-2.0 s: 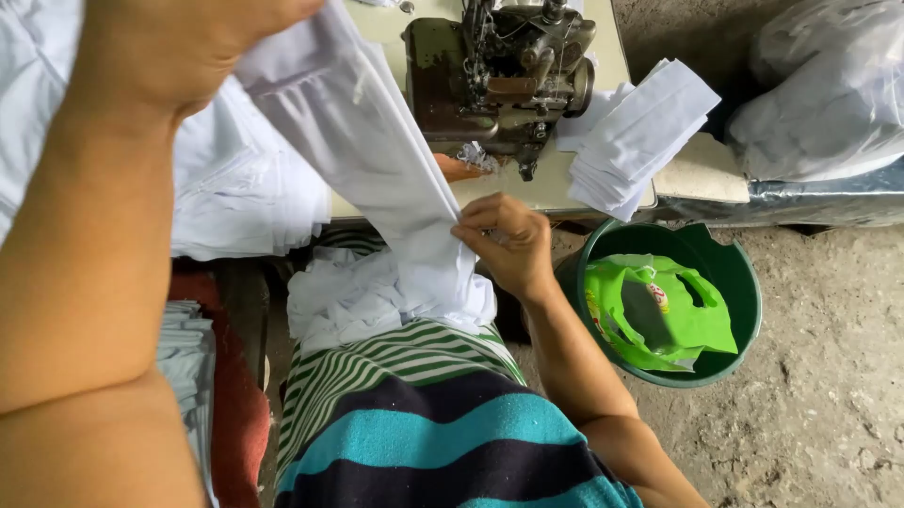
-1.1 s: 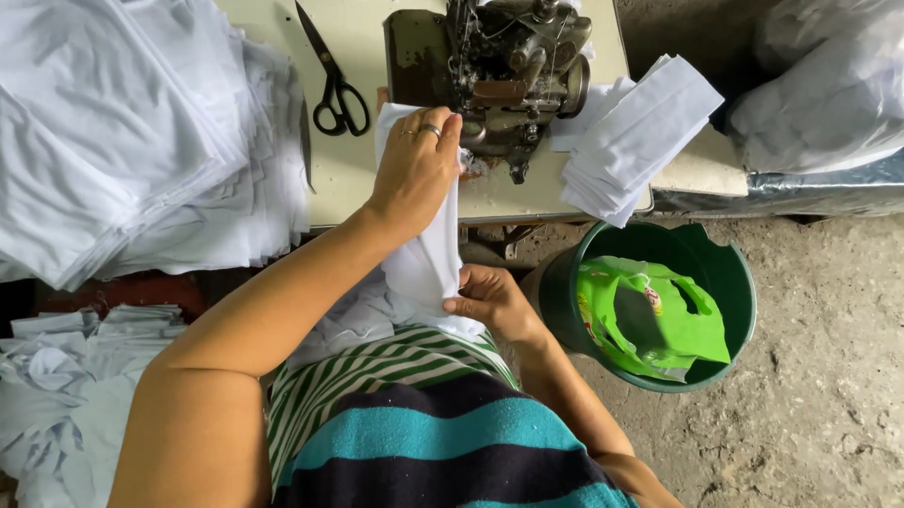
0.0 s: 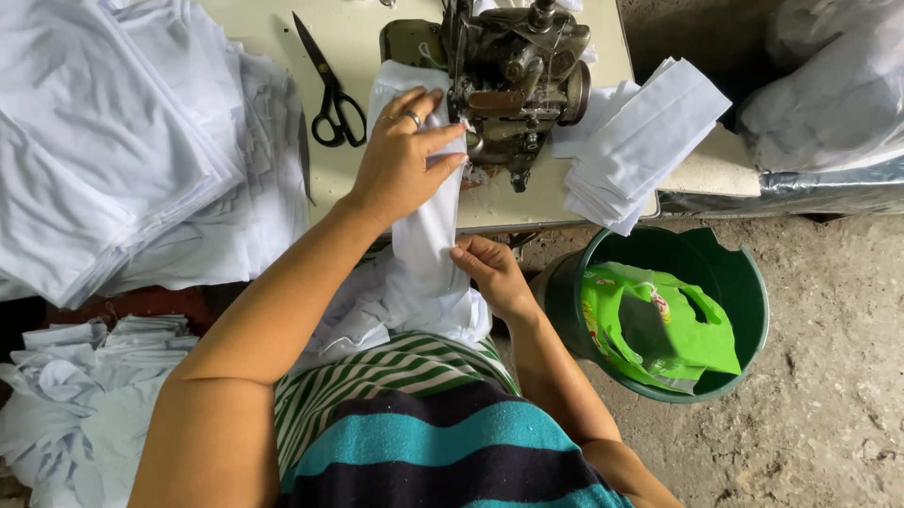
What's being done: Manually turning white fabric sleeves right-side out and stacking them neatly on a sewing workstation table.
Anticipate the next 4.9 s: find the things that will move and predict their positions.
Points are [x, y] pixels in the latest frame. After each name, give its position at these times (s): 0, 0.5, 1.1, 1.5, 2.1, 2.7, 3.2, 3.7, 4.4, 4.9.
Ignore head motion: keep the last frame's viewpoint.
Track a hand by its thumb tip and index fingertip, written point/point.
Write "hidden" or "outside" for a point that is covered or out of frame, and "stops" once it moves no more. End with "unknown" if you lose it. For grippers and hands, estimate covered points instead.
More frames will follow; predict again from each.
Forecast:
white cuffed garment: [427, 233] [429, 240] [430, 235] [436, 206] [417, 172] [430, 208] [439, 213] [441, 197] [465, 220] [436, 196]
left hand: [462, 156]/[462, 126] [471, 164]/[459, 142] [461, 153]/[437, 90] [452, 133]/[417, 76] [374, 225]/[333, 177] [398, 276]/[392, 285] [508, 318]/[515, 320] [427, 230]/[444, 217] [458, 161]/[460, 142] [455, 155]/[458, 133]
right hand: [455, 251]/[450, 261] [453, 216]/[449, 231] [463, 177]/[462, 189] [454, 253]/[473, 228] [506, 283]/[507, 259] [468, 276]/[468, 275] [508, 310]/[505, 314] [515, 289]/[521, 288] [492, 303]/[499, 301] [464, 282]/[474, 284]

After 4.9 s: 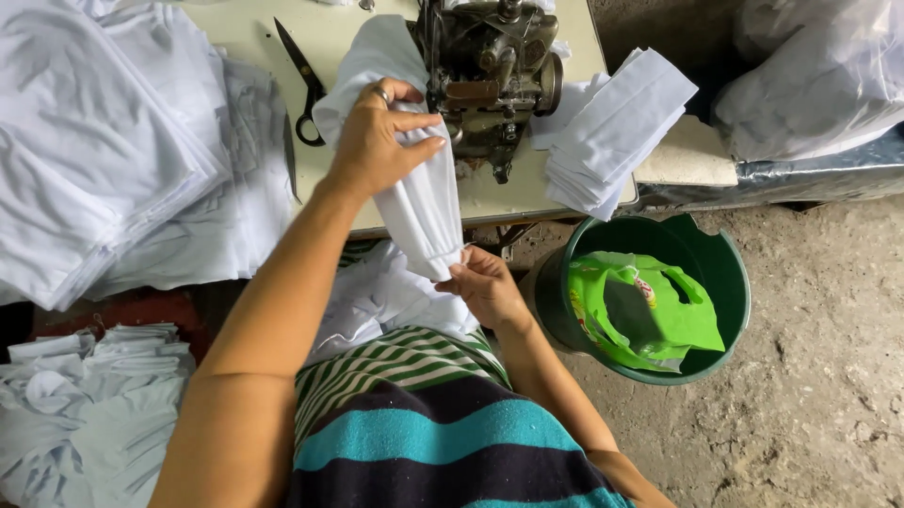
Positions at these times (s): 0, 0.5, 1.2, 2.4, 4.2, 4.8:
white cuffed garment: [417, 183] [401, 173] [397, 112] [325, 68] [271, 318] outside
left hand: [433, 143]/[435, 121] [438, 146]/[434, 121] [392, 30]/[387, 29] [270, 0]/outside [225, 385]/[298, 347] unknown
right hand: [449, 267]/[458, 268] [433, 238]/[438, 238] [434, 184]/[448, 183] [423, 145]/[431, 123] [459, 300]/[386, 314] [173, 52]/[176, 58]

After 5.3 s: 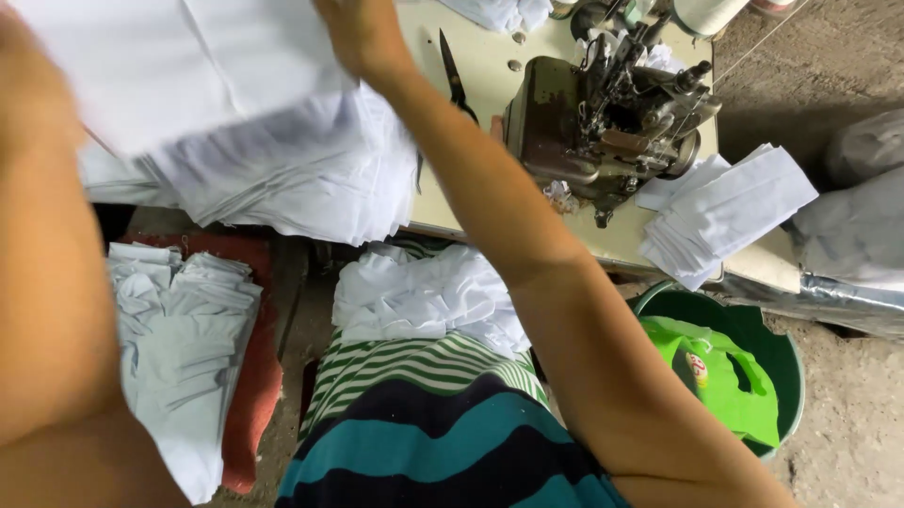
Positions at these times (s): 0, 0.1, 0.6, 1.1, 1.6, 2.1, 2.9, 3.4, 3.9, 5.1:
white cuffed garment: [205, 63] [234, 87] [315, 130] stops
white cuffed garment: hidden hidden [471, 278] [491, 288] [487, 251] [459, 185] [505, 202] [526, 197] [507, 304] [487, 270]
white fabric scraps: [558, 193] [558, 193] [558, 193] [558, 193] [558, 184] [724, 262] hidden hidden hidden hidden
left hand: [45, 43]/[41, 33] [112, 96]/[85, 92] [460, 272]/[447, 263] [518, 219]/[524, 235] [432, 146]/[450, 164] [395, 111]/[408, 121] [472, 127]/[504, 128] [481, 125]/[513, 107] [561, 271]/[568, 253] [488, 241]/[545, 215]
right hand: [319, 24]/[331, 1] [329, 64]/[344, 34] [490, 256]/[490, 244] [529, 272]/[525, 255] [573, 190]/[578, 183] [735, 265]/[738, 260] [716, 366]/[724, 341] [551, 261]/[546, 248] [632, 235]/[602, 233] [677, 275]/[679, 271]

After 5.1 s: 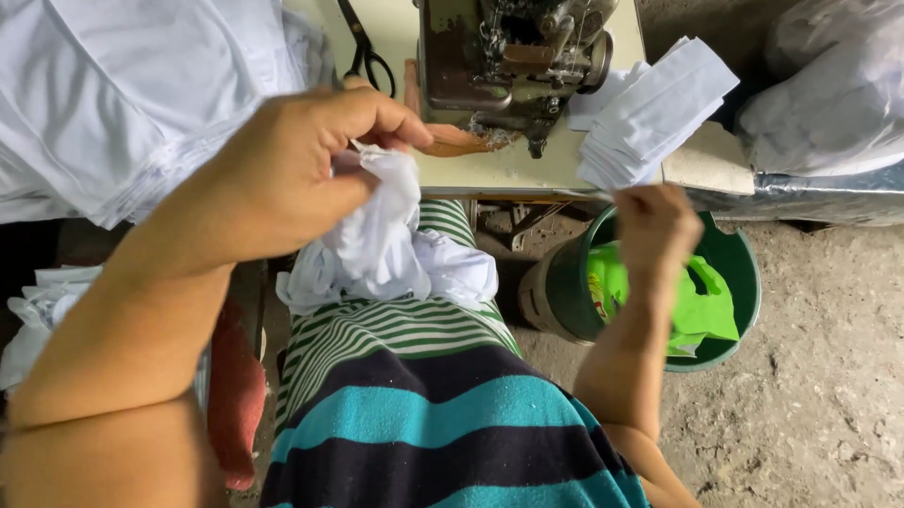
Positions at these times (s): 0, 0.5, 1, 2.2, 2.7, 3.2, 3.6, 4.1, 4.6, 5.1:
white cuffed garment: [379, 219] [394, 192] [413, 162] [430, 121] [384, 111] [393, 123] [436, 181] [451, 209] [460, 210] [462, 209]
right hand: [615, 199]/[617, 194] [656, 257]/[690, 244] [493, 116]/[511, 97] outside [454, 136]/[459, 134] [457, 191]/[467, 191] [440, 244]/[436, 244] [468, 244]/[474, 244] [484, 226]/[487, 227] [484, 222]/[487, 223]

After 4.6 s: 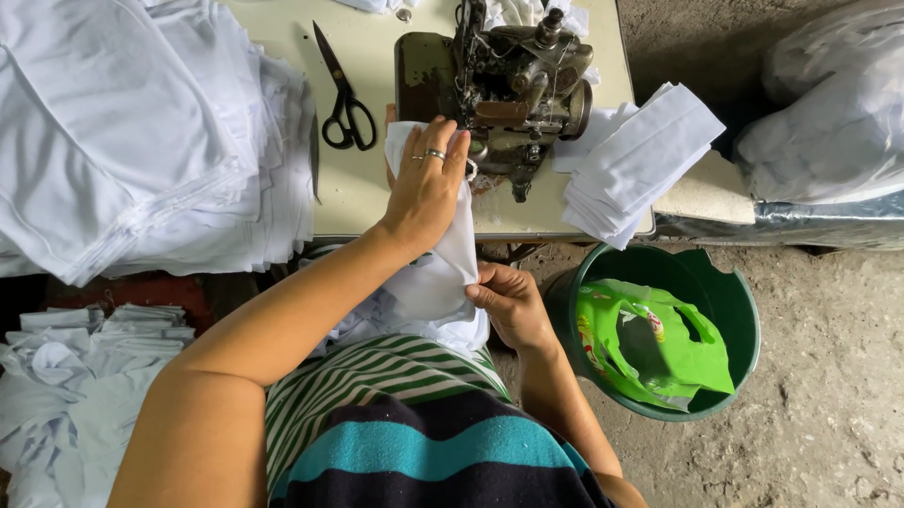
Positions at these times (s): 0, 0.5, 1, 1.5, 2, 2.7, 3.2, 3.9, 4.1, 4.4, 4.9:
white cuffed garment: [435, 268] [437, 267] [430, 249] [427, 240] [429, 228] [435, 164] [440, 190] [437, 186] [442, 191] [448, 207] [438, 219]
left hand: [455, 161]/[464, 134] [456, 157]/[470, 133] [462, 157]/[464, 138] [463, 155]/[462, 141] [461, 162]/[449, 104] [462, 230]/[438, 192] [406, 265]/[392, 264] [438, 286]/[427, 272] [424, 284]/[411, 277] [446, 289]/[433, 286] [487, 294]/[484, 293]
right hand: [458, 288]/[461, 288] [458, 283]/[461, 284] [445, 270]/[447, 276] [455, 228]/[451, 239] [460, 184]/[457, 195] [457, 228]/[458, 241] [478, 279]/[490, 262] [467, 262]/[469, 253] [479, 277]/[484, 269] [499, 297]/[508, 303] [504, 299]/[502, 305]

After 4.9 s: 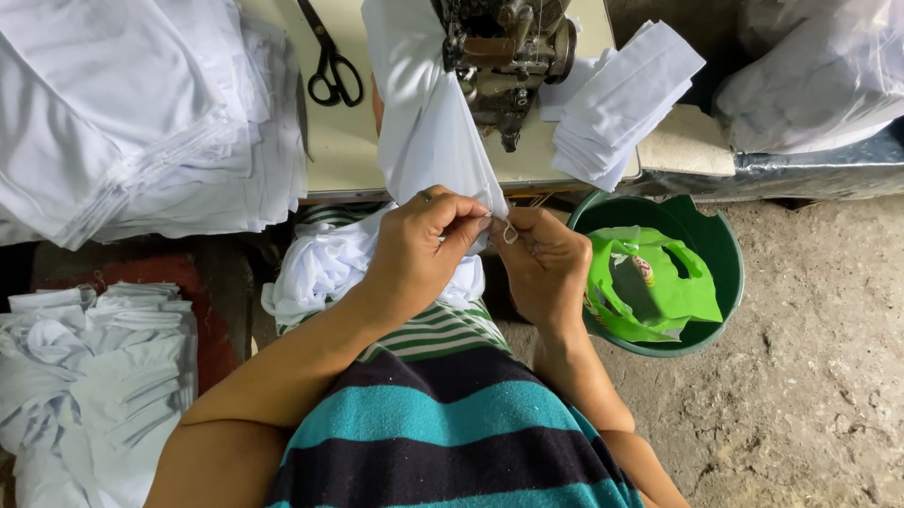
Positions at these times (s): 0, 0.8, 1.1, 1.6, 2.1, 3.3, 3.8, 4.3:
white cuffed garment: [431, 141] [452, 136] [410, 115] [451, 175] [425, 168] [410, 69] [391, 19] outside
left hand: [483, 213]/[479, 212] [420, 119]/[430, 130] [357, 8]/[346, 20] [453, 96]/[455, 78] [451, 114]/[454, 100] outside unknown
right hand: [499, 221]/[498, 225] [536, 191]/[570, 172] [460, 251]/[467, 234] [484, 244]/[484, 240] [437, 221]/[441, 208] [447, 122]/[451, 108] [452, 103]/[445, 93] [450, 101]/[447, 80]

